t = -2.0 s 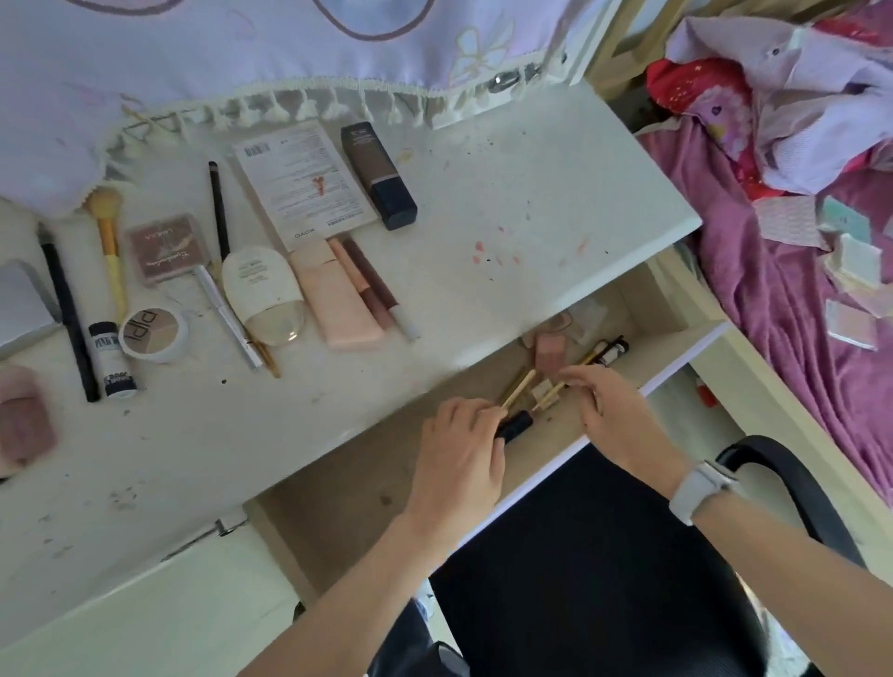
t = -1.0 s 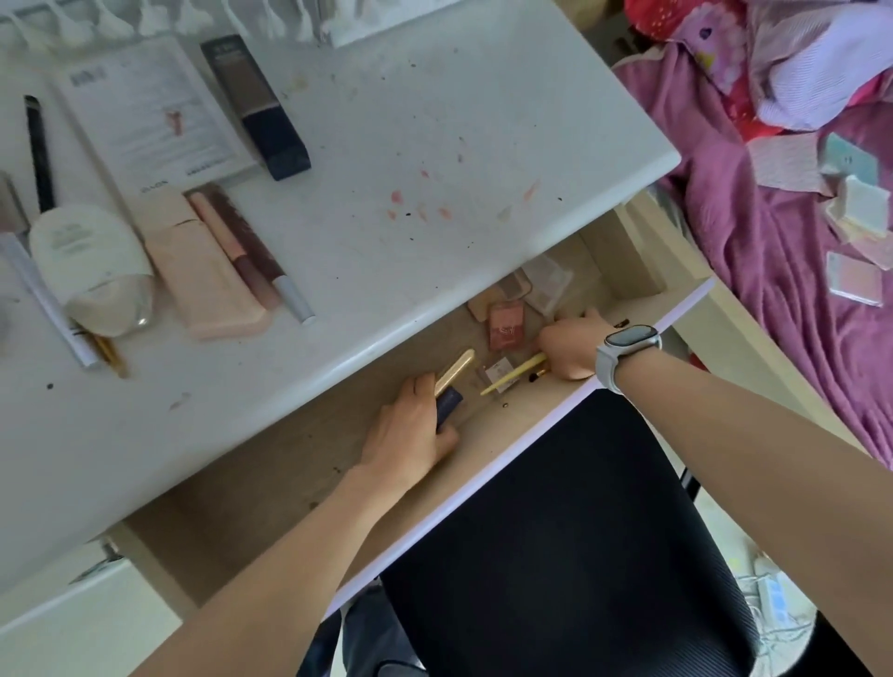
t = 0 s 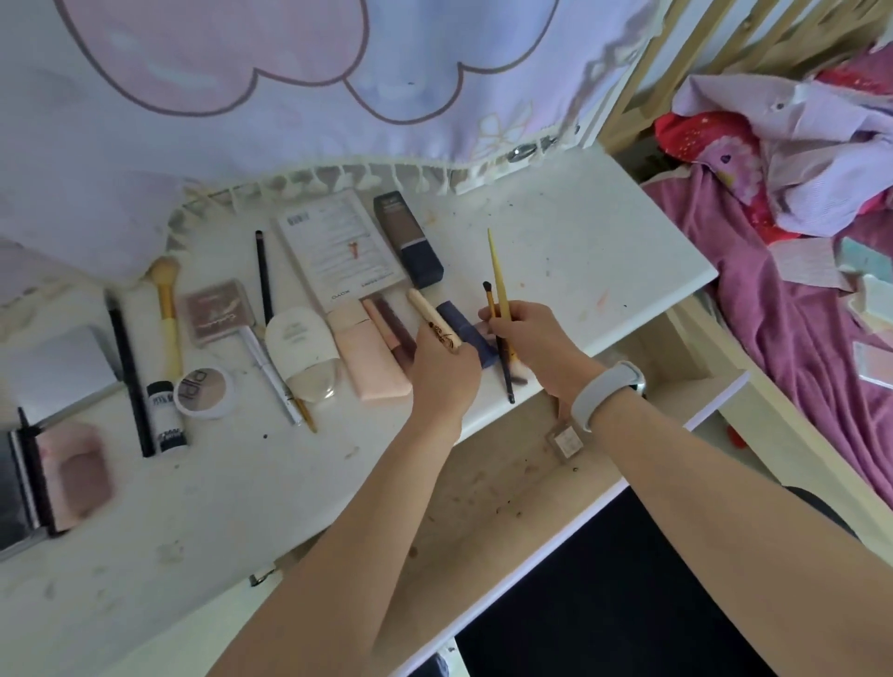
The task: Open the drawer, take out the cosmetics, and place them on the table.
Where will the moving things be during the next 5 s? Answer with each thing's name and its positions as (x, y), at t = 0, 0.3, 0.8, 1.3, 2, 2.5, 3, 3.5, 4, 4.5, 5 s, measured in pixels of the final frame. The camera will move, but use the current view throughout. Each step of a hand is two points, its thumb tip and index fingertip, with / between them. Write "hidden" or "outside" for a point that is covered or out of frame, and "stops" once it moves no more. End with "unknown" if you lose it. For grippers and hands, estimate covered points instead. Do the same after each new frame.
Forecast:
gold and navy cosmetic tubes: (449, 329) (423, 323) (422, 323) (428, 331) stops
yellow and black makeup brushes: (501, 314) (482, 309) (474, 323) (468, 331) stops
small clear square case: (567, 441) (567, 441) (567, 441) (567, 441) (563, 424) (560, 407) (481, 252) (461, 240) (454, 238) (446, 235) (446, 235)
small white tube with black ends: (632, 401) (632, 401) (632, 401) (632, 401) (642, 373) (651, 348) (548, 263) (498, 233) (479, 230) stops
left hand: (461, 348)/(445, 318) (445, 336)/(451, 306) (453, 389)/(451, 338) (525, 438)/(533, 407) (552, 445)/(572, 418) (574, 421)/(558, 371) (486, 261)/(495, 230) (446, 244)/(472, 227) (464, 249)/(472, 238) (604, 418)/(617, 398) (533, 444)/(544, 416)
right hand: (490, 324)/(476, 317) (473, 314)/(464, 313) (500, 315)/(490, 299) (627, 327)/(603, 321) (612, 405)/(622, 398) (641, 340)/(626, 347) (554, 275)/(549, 287) (512, 245)/(511, 232) (531, 256)/(526, 234) (652, 417)/(640, 398) (651, 428)/(638, 417)

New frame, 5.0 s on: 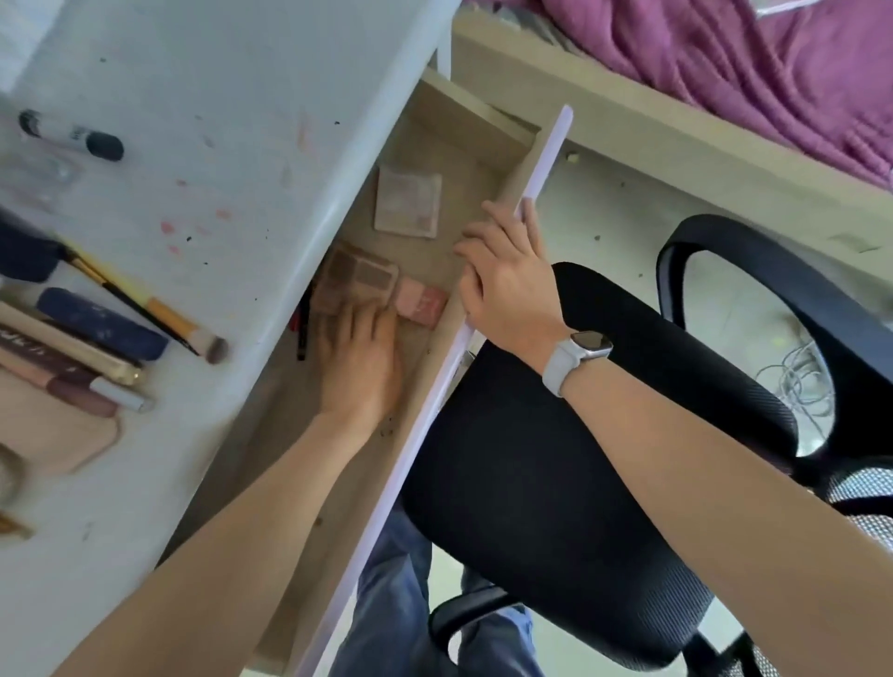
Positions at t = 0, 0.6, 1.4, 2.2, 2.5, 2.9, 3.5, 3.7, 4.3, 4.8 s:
brown eyeshadow palette: (356, 281) (347, 301) (343, 307) (334, 236) (213, 165) (180, 192) (133, 227) stops
clear pale eyeshadow palette: (407, 202) (407, 204) (419, 257) (452, 190) (349, 130) (239, 134) (202, 147) stops
red and black makeup pencils: (301, 321) (301, 321) (301, 321) (301, 321) (301, 321) (301, 321) (301, 321) (301, 321) (380, 284) (366, 333)
left hand: (382, 347)/(383, 308) (351, 374)/(367, 330) (368, 365)/(374, 292) (411, 269)/(334, 166) (290, 201)/(189, 93) (248, 215)/(168, 148) (283, 251)/(258, 199) (368, 337)/(374, 303) (368, 327)/(365, 313) (356, 365)/(357, 359)
right hand: (476, 263)/(464, 256) (442, 262)/(428, 200) (451, 244)/(446, 225) (494, 178)/(479, 165) (389, 103)/(382, 87) (268, 89)/(276, 76) (362, 158)/(327, 128) (451, 254)/(429, 226) (461, 312)/(460, 316) (447, 306)/(441, 302)

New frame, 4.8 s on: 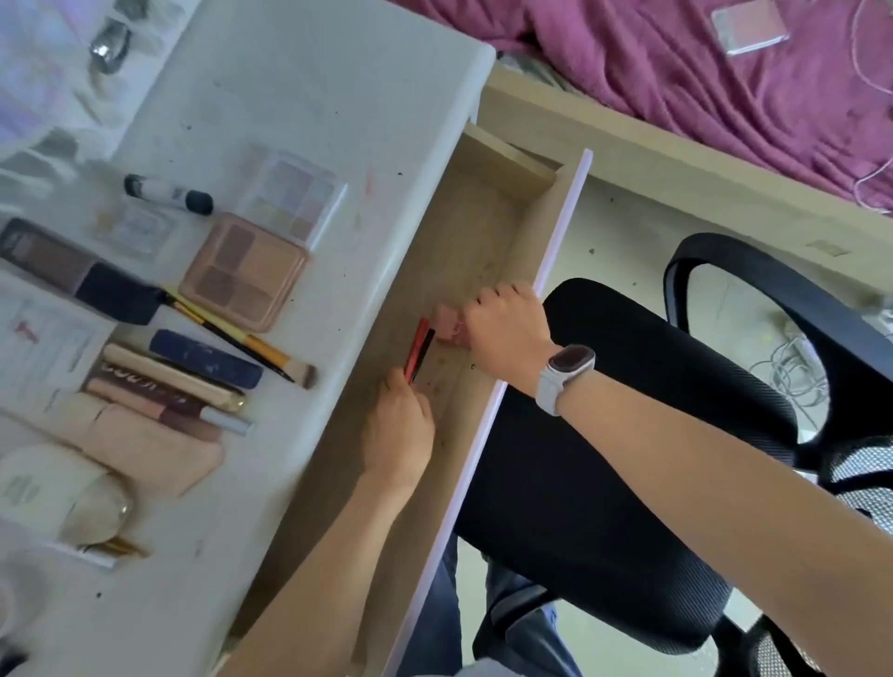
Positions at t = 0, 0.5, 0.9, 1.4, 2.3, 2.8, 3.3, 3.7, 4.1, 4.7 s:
red and black makeup pencils: (417, 355) (375, 383) (308, 327) (141, 133) (186, 137) (187, 145) (182, 156) (189, 158) stops
small pink square blush: (451, 324) (444, 333) (441, 313) (307, 102) (224, 111) (213, 113) stops
left hand: (407, 384)/(405, 379) (380, 408)/(378, 393) (356, 351)/(371, 344) (233, 163)/(215, 156) (236, 160)/(210, 110) (220, 153)/(202, 104) (225, 186)/(217, 129) (231, 183)/(220, 132) (243, 237)/(243, 208) (467, 529)/(434, 499)
right hand: (487, 326)/(479, 322) (450, 326)/(459, 304) (440, 307)/(427, 303) (311, 85)/(312, 62) (298, 117)/(247, 85) (300, 146)/(244, 102) (291, 189)/(269, 153) (283, 183)/(268, 134) (346, 231)/(331, 188) (501, 426)/(466, 413)

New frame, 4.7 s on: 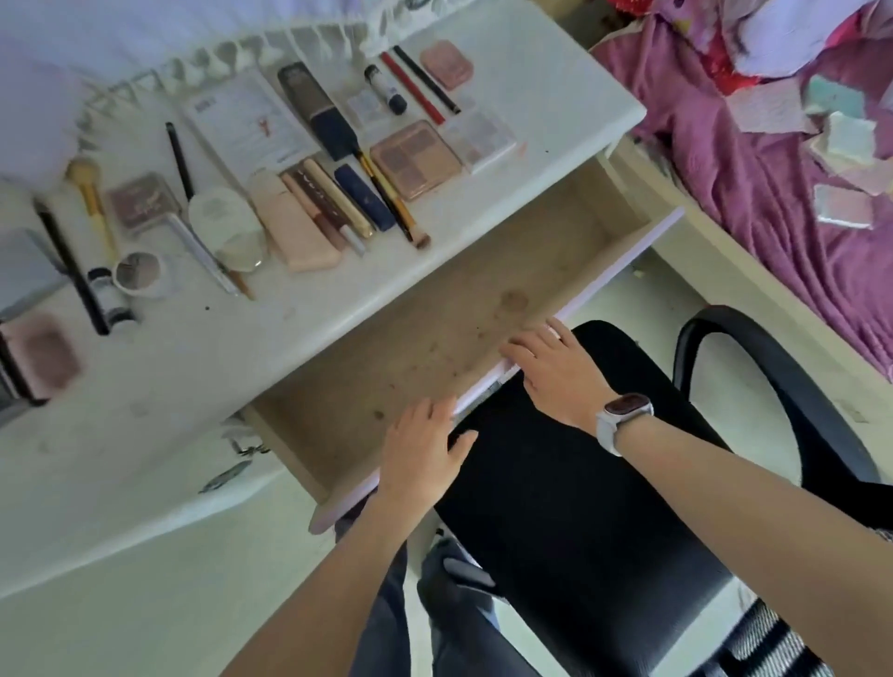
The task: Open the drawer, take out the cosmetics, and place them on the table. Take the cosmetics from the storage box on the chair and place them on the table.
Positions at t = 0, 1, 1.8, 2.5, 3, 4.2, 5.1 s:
wooden drawer with lilac front: (460, 349) (450, 321) (433, 288) (438, 378) hidden hidden hidden
left hand: (471, 424)/(452, 397) (412, 379)/(362, 317) (373, 334)/(350, 303) (53, 674)/(22, 620) unknown
right hand: (530, 368)/(506, 349) (541, 280)/(530, 200) (510, 242)/(517, 197) (225, 554)/(212, 512) unknown

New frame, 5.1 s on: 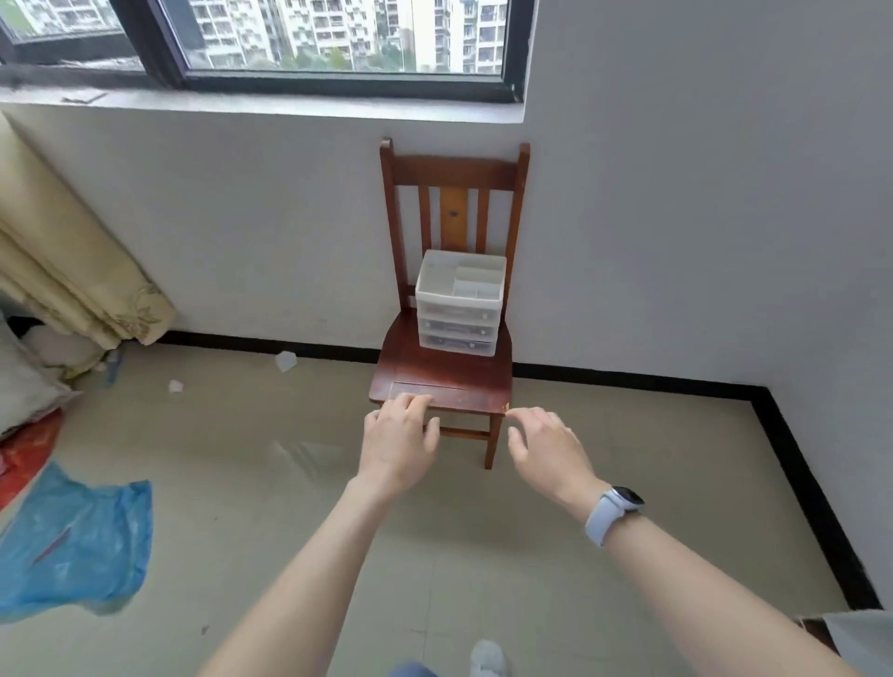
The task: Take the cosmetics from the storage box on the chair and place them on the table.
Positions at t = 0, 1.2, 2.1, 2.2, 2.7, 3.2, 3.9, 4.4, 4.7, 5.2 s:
clear plastic organizer drawer: (456, 343) (457, 330) (453, 331) (452, 329) (450, 321) stops
rounded pink compact: hidden hidden (459, 323) (459, 323) (458, 325) (440, 329) (449, 325) (514, 329) (530, 337) (514, 325)
clear nine-pan eyeshadow palette: hidden hidden (424, 288) (424, 288) (424, 288) (424, 288) (429, 294) (486, 298) (503, 304) (493, 291)
left hand: (432, 419)/(430, 400) (417, 319)/(423, 304) (407, 353)/(419, 348) (408, 353)/(419, 348) (411, 353)/(421, 347) (420, 353)/(406, 326) (418, 352)/(407, 335) (451, 328)/(451, 323) (486, 333)/(480, 335) (475, 327)/(472, 325)
right hand: (514, 430)/(507, 415) (454, 329)/(456, 322) (457, 353)/(454, 352) (455, 351)/(453, 350) (451, 320)/(474, 329) (443, 331)/(449, 332) (448, 329)/(458, 325) (511, 329)/(511, 339) (526, 337)/(530, 345) (514, 328)/(515, 327)

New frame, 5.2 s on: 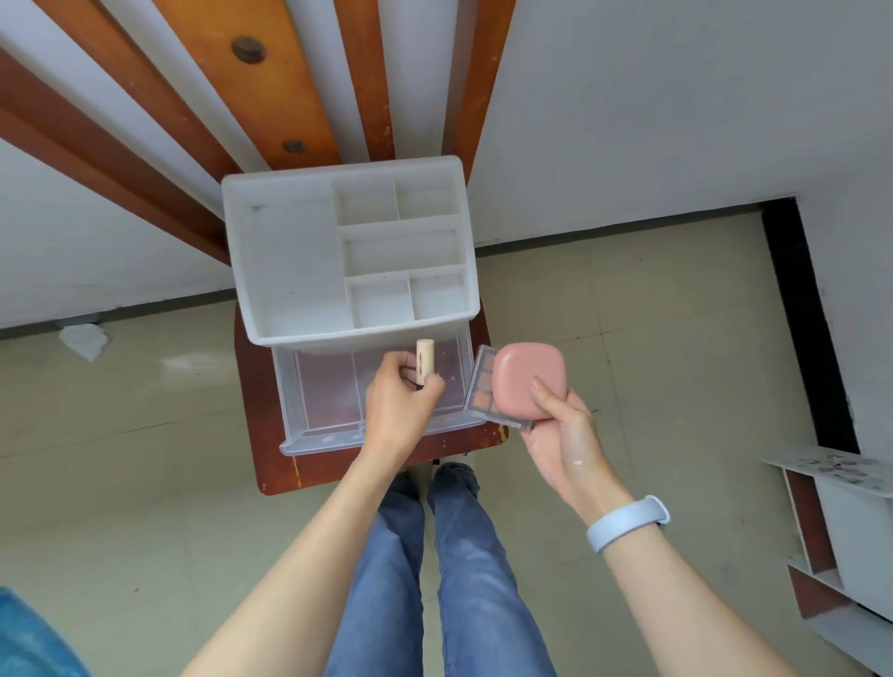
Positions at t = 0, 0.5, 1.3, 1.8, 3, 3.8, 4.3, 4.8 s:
clear plastic organizer drawer: (377, 391) (377, 391) (393, 375) (367, 345) hidden hidden hidden hidden
rounded pink compact: (529, 380) (391, 422) (257, 470) (239, 465) outside outside outside outside
clear nine-pan eyeshadow palette: (490, 388) (386, 419) (155, 488) (160, 474) hidden hidden hidden hidden
beige concealer tube with black cap: (424, 362) (321, 413) (242, 484) (208, 467) outside outside hidden hidden
left hand: (432, 377)/(424, 368) (380, 414)/(354, 391) (257, 463)/(243, 453) (243, 482)/(216, 447) outside outside outside outside
right hand: (527, 381)/(525, 367) (395, 426)/(396, 384) (410, 398)/(411, 394) (375, 354)/(370, 337) outside outside outside outside

